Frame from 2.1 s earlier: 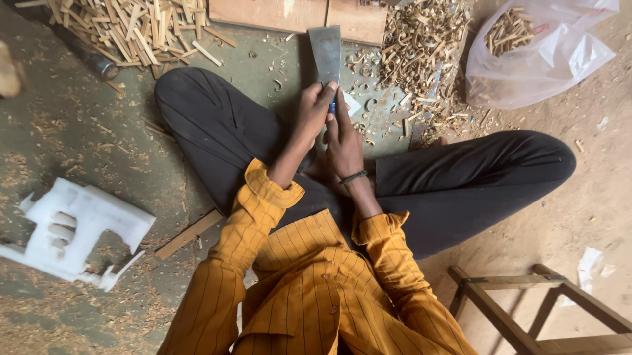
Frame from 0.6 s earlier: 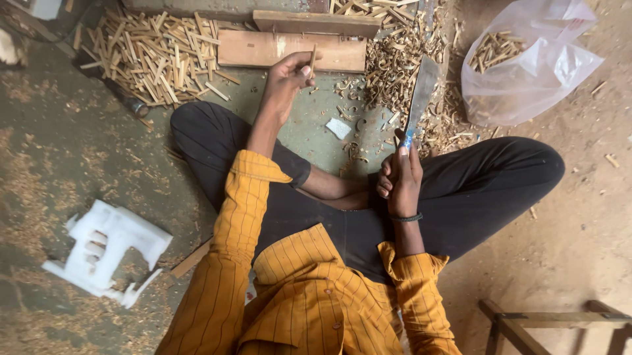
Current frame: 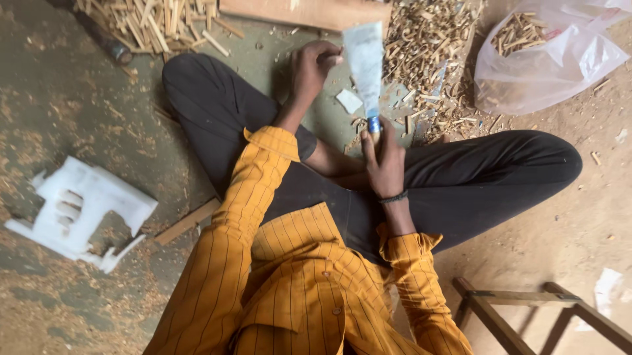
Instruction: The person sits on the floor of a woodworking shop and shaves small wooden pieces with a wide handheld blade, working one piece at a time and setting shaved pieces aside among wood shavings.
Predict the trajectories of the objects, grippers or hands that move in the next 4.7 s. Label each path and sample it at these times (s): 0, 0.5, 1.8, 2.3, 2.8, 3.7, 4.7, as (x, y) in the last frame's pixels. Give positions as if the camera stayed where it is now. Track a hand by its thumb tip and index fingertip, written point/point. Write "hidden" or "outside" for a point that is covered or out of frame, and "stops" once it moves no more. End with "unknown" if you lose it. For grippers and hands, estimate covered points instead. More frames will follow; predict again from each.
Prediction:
wide metal scraper with blue collar: (370, 96) (380, 86) (500, 89) (476, 102) (469, 97) (471, 86) (327, 76)
left hand: (341, 59)/(337, 52) (345, 62)/(342, 58) outside unknown
right hand: (366, 131)/(377, 115) (367, 124)/(372, 119) (471, 123)/(459, 112) (455, 135)/(442, 124) (449, 131)/(437, 119) (447, 119)/(442, 108) (327, 112)/(333, 103)

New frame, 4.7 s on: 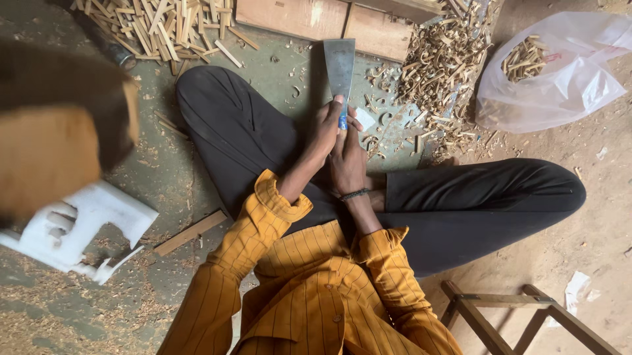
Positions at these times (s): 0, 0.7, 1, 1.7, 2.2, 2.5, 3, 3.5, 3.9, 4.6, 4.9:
wide metal scraper with blue collar: (341, 94) (372, 82) (345, 92) (367, 86) (343, 93) (345, 67) (393, 106) (384, 114) (346, 96) (345, 82) (341, 86)
left hand: (338, 96)/(352, 113) (362, 84)/(371, 97) (343, 96)/(354, 111) (362, 85)/(367, 102) (347, 97)/(354, 115) (350, 62)/(355, 86) (334, 37)/(330, 35) (347, 24)/(332, 22) (344, 89)/(346, 101) (348, 82)/(351, 97) (347, 84)/(349, 100)
right hand: (339, 130)/(344, 120) (348, 125)/(353, 109) (340, 130)/(347, 119) (342, 125)/(354, 106) (337, 128)/(346, 119) (333, 104)/(351, 91) (387, 133)/(364, 132) (374, 143)/(362, 140) (345, 131)/(344, 122) (339, 114)/(351, 93) (336, 117)/(344, 106)

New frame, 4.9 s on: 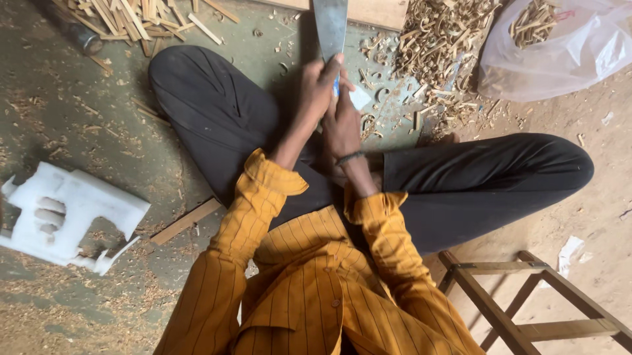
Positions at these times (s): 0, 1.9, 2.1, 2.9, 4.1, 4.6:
wide metal scraper with blue collar: (333, 56) (549, 101) (519, 95) (505, 103) (360, 79) (329, 69)
left hand: (339, 54)/(342, 72) outside outside unknown
right hand: (329, 91)/(337, 79) (519, 136)/(489, 119) (498, 131)/(469, 117) (489, 137)/(459, 125) (357, 123)/(370, 97) (331, 112)/(338, 89)

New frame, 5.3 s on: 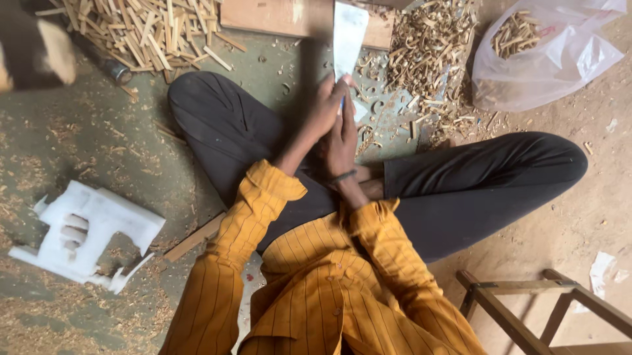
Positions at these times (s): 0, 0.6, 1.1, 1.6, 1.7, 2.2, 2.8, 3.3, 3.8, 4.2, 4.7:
wide metal scraper with blue collar: (344, 75) (332, 81) (348, 60) (398, 100) (392, 100) (383, 99) (380, 98) (373, 100) (332, 94) (325, 80) (346, 79)
small wooden stick: (333, 14) (333, 14) (333, 14) (327, 18) (326, 19) (320, 24) (321, 25) (324, 12) (328, 17) stops
left hand: (342, 79)/(348, 86) (335, 84)/(341, 90) (339, 61)/(340, 68) (320, 17)/(327, 14) (320, 18)/(325, 13) (312, 21)/(309, 5) (307, 30)/(307, 24) (314, 18)/(310, 19) (321, 64)/(323, 81) (329, 77)/(334, 91) (345, 76)/(347, 88)
right hand: (335, 113)/(343, 93) (334, 115)/(343, 93) (354, 98)/(339, 101) (392, 136)/(393, 116) (388, 135)/(389, 114) (380, 133)/(381, 113) (376, 132)/(378, 113) (372, 134)/(369, 116) (335, 127)/(346, 99) (328, 111)/(339, 83) (340, 113)/(349, 87)

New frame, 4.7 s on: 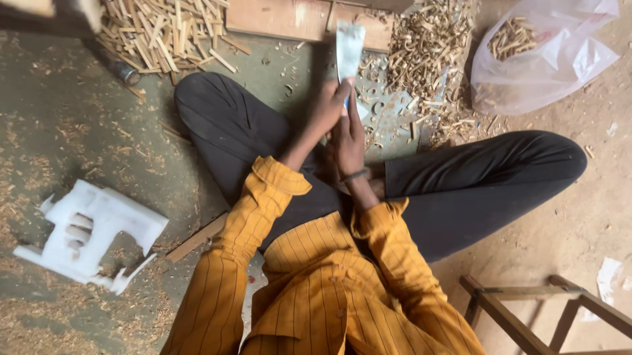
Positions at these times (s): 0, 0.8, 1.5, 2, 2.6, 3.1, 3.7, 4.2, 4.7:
wide metal scraper with blue collar: (348, 81) (329, 53) (540, 183) (554, 186) (552, 183) (574, 175) (578, 178) (591, 192) (448, 142)
left hand: (347, 78)/(349, 90) (337, 52)/(337, 74) outside outside outside (304, 4)/outside (356, 21)/(356, 23) outside (348, 5)/outside
right hand: (342, 113)/(351, 89) (329, 88)/(340, 63) (496, 201)/(509, 178) (518, 207)/(522, 183) (526, 211)/(520, 182) (534, 201)/(538, 174) (528, 199)/(538, 176) (527, 212)/(546, 188) (414, 183)/(419, 168)

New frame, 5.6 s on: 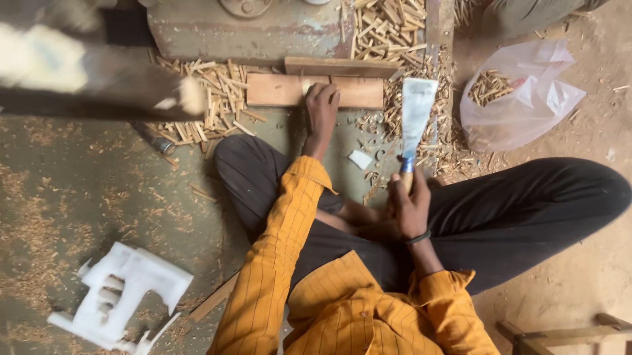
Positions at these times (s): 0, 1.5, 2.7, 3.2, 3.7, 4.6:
wide metal scraper with blue collar: (411, 141) (336, 146) (361, 147) (396, 147) (384, 152) (337, 129)
left hand: (340, 88)/(335, 82) (340, 146)/(342, 157) (353, 133)/(352, 148) (329, 88)/(324, 85) (330, 86)/(322, 90) (341, 132)/(346, 148)
right hand: (396, 175)/(398, 161) (342, 176)/(346, 152) (364, 174)/(368, 157) (396, 176)/(399, 158) (380, 180)/(391, 158) (341, 158)/(349, 136)

